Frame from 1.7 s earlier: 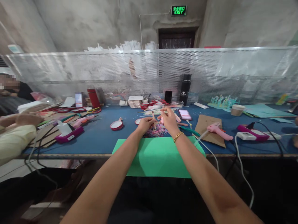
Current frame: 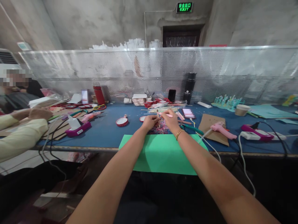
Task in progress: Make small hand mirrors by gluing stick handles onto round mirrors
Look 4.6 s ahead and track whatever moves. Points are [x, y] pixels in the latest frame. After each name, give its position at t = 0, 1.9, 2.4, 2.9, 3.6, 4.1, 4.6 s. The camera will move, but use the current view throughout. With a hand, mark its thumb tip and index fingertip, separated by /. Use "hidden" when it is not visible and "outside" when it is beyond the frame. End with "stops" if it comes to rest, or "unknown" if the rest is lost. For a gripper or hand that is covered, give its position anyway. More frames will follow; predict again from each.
pink pen-shaped tool: [169, 115] [172, 110] [175, 108] [172, 113] [170, 115] stops
left hand: [163, 118]/[159, 123] [156, 111]/[155, 114] [162, 113]/[160, 116] [165, 119]/[161, 123] stops
right hand: [163, 114]/[164, 115] [171, 104]/[166, 107] [169, 105]/[169, 106] [167, 111]/[167, 111] [165, 114]/[165, 116] stops

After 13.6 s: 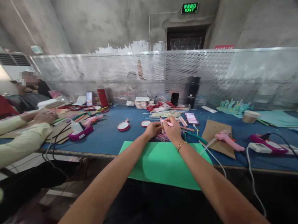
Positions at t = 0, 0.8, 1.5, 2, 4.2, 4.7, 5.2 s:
wooden craft stick: [162, 126] [162, 126] [163, 126] [163, 125] [162, 126] [158, 121] [155, 117]
right hand: [165, 122]/[164, 123] [166, 120]/[164, 121] [170, 119]/[169, 119] [170, 120]/[169, 120] [169, 120]/[168, 123] [169, 118]/[168, 119] [167, 117]/[167, 117]

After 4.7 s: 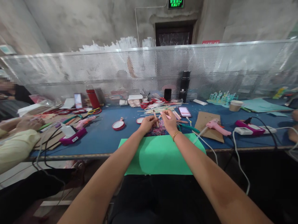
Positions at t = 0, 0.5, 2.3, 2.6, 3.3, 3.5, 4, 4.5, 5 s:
wooden craft stick: [153, 117] [149, 113] [148, 114] [147, 115] [145, 111] stops
pink pen-shaped tool: [167, 116] [165, 114] [164, 113] [162, 112] [154, 111] [155, 114] [157, 112] [153, 116] [154, 115]
right hand: [163, 113]/[162, 114] [161, 112]/[160, 112] [164, 118]/[163, 110] [160, 116]/[161, 115] [151, 111]/[153, 116] [150, 113]/[153, 118] [156, 112]/[155, 117] [156, 117]/[155, 120] [156, 117]/[155, 119]

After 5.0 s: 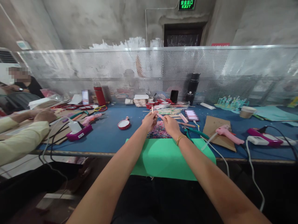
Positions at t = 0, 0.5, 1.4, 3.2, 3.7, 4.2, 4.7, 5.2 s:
wooden craft stick: [151, 112] [153, 112] [154, 111] [163, 112] [162, 114] [159, 113] [161, 120] [162, 122]
pink pen-shaped tool: [161, 116] [160, 117] [182, 123] [186, 108] [176, 112] [184, 113] [177, 113] [172, 120]
right hand: [163, 118]/[162, 120] [164, 119]/[162, 120] [184, 123]/[185, 123] [184, 102]/[184, 107] [165, 117]/[168, 110] [182, 117]/[181, 115] [172, 109]/[169, 109] [167, 118]/[167, 119]

